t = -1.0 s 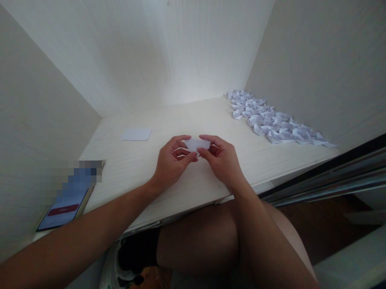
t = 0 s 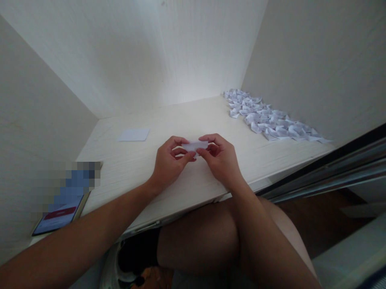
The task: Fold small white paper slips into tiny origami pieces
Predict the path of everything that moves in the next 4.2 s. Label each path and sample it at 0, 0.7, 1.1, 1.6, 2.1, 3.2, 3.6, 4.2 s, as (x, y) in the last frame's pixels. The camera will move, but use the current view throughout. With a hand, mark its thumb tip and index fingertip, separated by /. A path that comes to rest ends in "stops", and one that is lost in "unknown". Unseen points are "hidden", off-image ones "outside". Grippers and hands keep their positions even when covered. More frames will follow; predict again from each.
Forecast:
small white paper slip: (195, 146) (198, 149) (194, 149) (195, 150) (197, 152) (207, 159) (209, 160) (205, 152)
left hand: (198, 154)/(188, 145) (198, 150)/(195, 148) (197, 149)/(192, 142) (199, 152)/(193, 139) (196, 150)/(190, 138) (203, 164)/(207, 160) (203, 164)/(209, 160) (199, 147)/(196, 149)
right hand: (198, 149)/(198, 141) (196, 151)/(196, 148) (195, 155)/(195, 149) (196, 153)/(199, 142) (201, 152)/(204, 142) (211, 155)/(213, 151) (213, 157)/(214, 153) (216, 148)/(213, 149)

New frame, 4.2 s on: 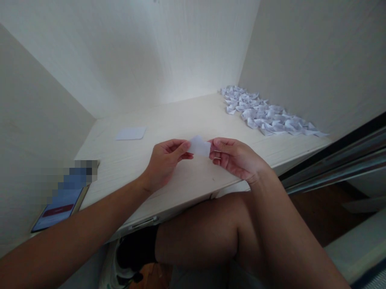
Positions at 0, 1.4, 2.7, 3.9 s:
right hand: (211, 142)/(208, 144) (203, 135)/(200, 141) (203, 141)/(204, 148) (202, 139)/(203, 141)

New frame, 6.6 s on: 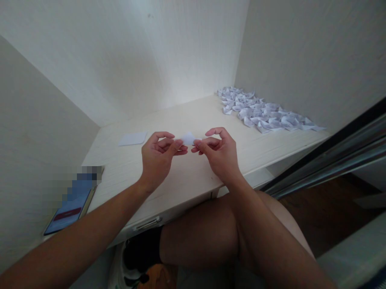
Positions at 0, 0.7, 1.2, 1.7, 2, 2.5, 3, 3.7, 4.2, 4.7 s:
left hand: (184, 140)/(173, 138) (182, 138)/(171, 135) (177, 135)/(165, 138) (181, 140)/(173, 135) (184, 141)/(177, 138) (187, 140)/(184, 142) (187, 141)/(185, 146) (187, 143)/(185, 146) (188, 144)/(186, 149) (188, 145)/(184, 137)
right hand: (193, 140)/(206, 135) (192, 141)/(204, 138) (186, 146)/(194, 139) (188, 145)/(194, 140) (192, 142)/(197, 137) (195, 141)/(205, 138) (197, 140)/(198, 134) (196, 138)/(196, 143) (197, 141)/(198, 145) (199, 138)/(201, 142)

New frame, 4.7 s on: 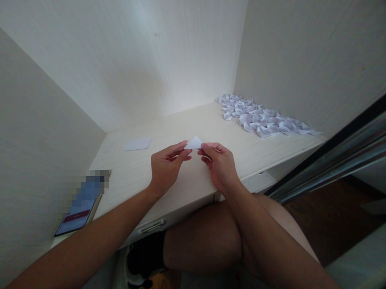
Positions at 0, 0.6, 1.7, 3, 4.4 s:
left hand: (192, 150)/(188, 142) (190, 147)/(185, 141) (194, 153)/(189, 148) (191, 153)/(195, 148) (196, 153)/(187, 138)
right hand: (202, 143)/(204, 146) (194, 148)/(197, 141) (197, 148)/(200, 142) (196, 149)/(195, 143) (189, 157)/(190, 150)

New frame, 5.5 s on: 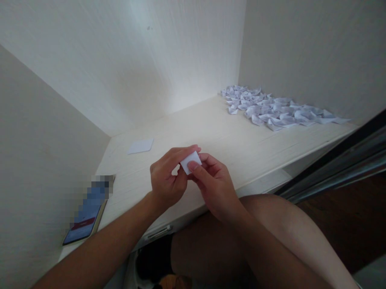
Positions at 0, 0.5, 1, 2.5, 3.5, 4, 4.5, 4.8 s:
small white paper slip: (191, 162) (191, 165) (197, 156) stops
left hand: (188, 161)/(200, 147) (189, 163)/(199, 147) (188, 156)/(201, 148) (199, 156)/(203, 151) (202, 155)/(199, 152) (201, 156)/(196, 149) stops
right hand: (190, 160)/(188, 159) (185, 164)/(185, 164) (190, 157)/(190, 155) (200, 153)/(196, 159) (201, 153)/(199, 158) (201, 154)/(200, 157) stops

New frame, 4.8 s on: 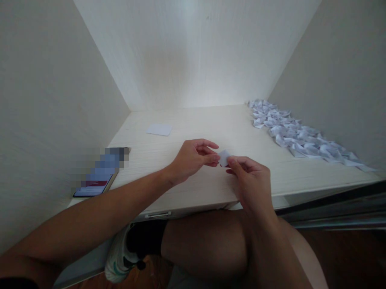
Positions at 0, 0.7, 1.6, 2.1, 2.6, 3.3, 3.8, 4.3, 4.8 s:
small white paper slip: (224, 158) (225, 154) (234, 162) (226, 161) (231, 156) (240, 168) (241, 171) (240, 167) (238, 164)
left hand: (226, 159)/(219, 149) (233, 161)/(224, 152) (232, 165)/(236, 163) (229, 154)/(225, 158) (228, 162)/(232, 149) (233, 180)/(241, 174) (237, 181)/(244, 167) (231, 175)/(243, 163) (232, 173)/(238, 163)
right hand: (227, 155)/(225, 159) (229, 154)/(228, 158) (236, 160)/(234, 160) (230, 157)/(229, 155) (233, 155)/(240, 156) (240, 178)/(246, 172) (240, 182)/(245, 171) (240, 178)/(244, 167) (238, 171)/(239, 165)

